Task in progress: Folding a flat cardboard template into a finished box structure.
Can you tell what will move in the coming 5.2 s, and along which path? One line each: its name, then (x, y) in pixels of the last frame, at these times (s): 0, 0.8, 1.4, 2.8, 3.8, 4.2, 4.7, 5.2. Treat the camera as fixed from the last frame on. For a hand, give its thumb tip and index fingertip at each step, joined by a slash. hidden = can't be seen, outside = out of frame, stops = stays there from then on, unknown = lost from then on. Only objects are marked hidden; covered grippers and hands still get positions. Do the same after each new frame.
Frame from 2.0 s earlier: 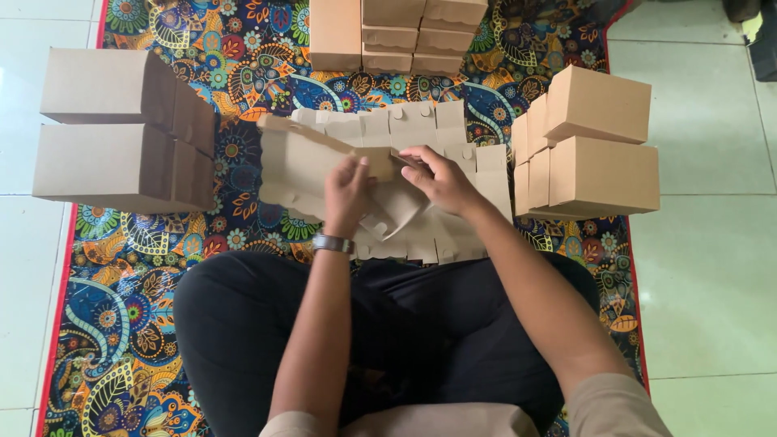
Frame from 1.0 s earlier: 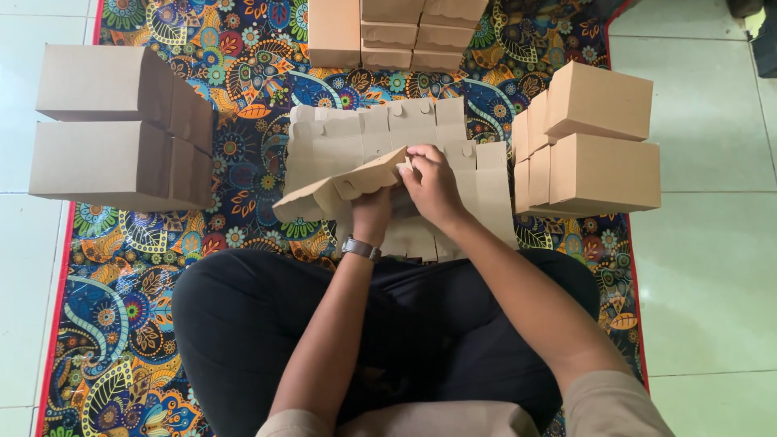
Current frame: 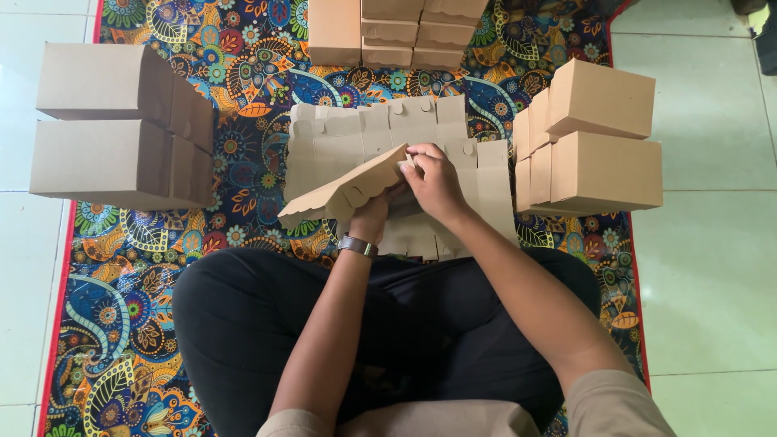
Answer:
brown cardboard box template: (358, 194) (362, 195) (361, 195) (358, 200) (373, 149) (375, 165) (410, 186) (422, 188)
left hand: (381, 185)/(384, 175) (393, 183)/(383, 176) (381, 192)/(369, 180) (385, 184)/(388, 181) (346, 161)/(314, 154) (329, 157)/(303, 157) (385, 170)/(390, 150) (395, 163)/(396, 156)
right hand: (402, 166)/(417, 178) (402, 168)/(416, 177) (402, 170)/(405, 170) (392, 173)/(400, 173) (426, 156)/(429, 147) (425, 167)/(420, 154) (403, 158)/(409, 170) (416, 152)/(419, 155)

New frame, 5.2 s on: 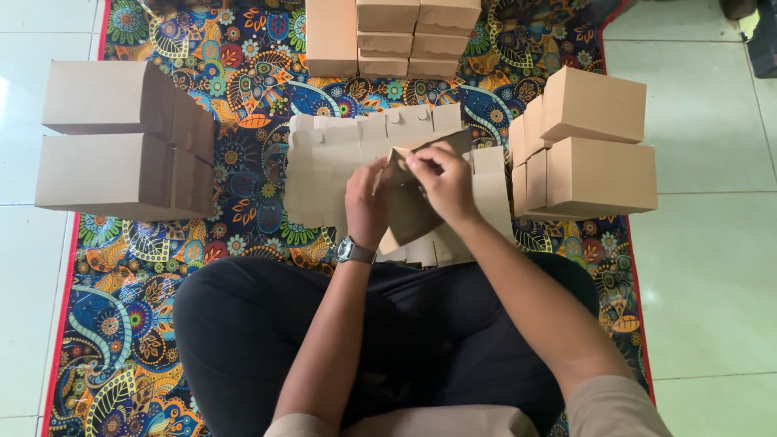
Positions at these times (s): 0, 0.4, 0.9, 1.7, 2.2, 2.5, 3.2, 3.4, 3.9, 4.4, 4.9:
brown cardboard box template: (415, 194) (410, 193) (410, 193) (406, 188) (413, 185) (422, 187) (377, 188) (366, 189) (365, 184) (370, 180) (372, 181)
left hand: (389, 170)/(389, 163) (382, 166)/(384, 167) (383, 166)/(387, 169) (386, 168)/(386, 168) (401, 172)/(389, 160) (398, 174)/(383, 160) (342, 164)/(327, 147) (315, 160)/(308, 150) (389, 165)/(379, 166) (393, 170)/(392, 171) (391, 169)/(393, 170)
right hand: (409, 159)/(412, 162) (394, 175)/(396, 176) (397, 173)/(400, 177) (393, 174)/(398, 178) (397, 168)/(397, 167) (392, 173)/(394, 173) (380, 190)/(389, 187) (408, 165)/(427, 154) (407, 161)/(407, 155) (398, 165)/(403, 167) (400, 163)/(404, 170)

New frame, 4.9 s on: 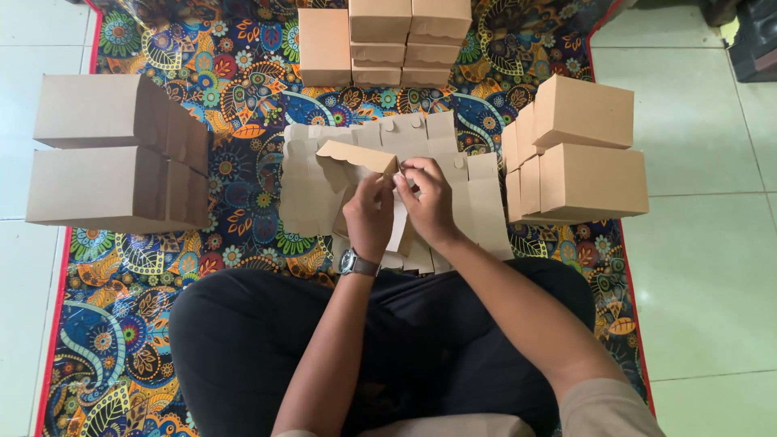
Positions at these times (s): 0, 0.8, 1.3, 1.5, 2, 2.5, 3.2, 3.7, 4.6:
brown cardboard box template: (367, 194) (367, 194) (369, 196) (369, 198) (377, 196) (385, 192) (394, 182) (401, 185) (409, 188)
left hand: (386, 182)/(388, 183) (387, 185)/(384, 180) (378, 183)/(382, 172) (381, 181)/(385, 178) (389, 184)/(393, 172) (355, 183)/(342, 168) (355, 198)/(353, 164) (355, 200)/(359, 168) (381, 194)/(360, 183)
right hand: (396, 176)/(400, 182) (397, 174)/(401, 182) (396, 174)/(398, 177) (396, 176)/(396, 179) (389, 181)/(405, 171) (420, 173)/(426, 145) (439, 168)/(435, 162) (444, 162)/(439, 158) (443, 156)/(444, 165)

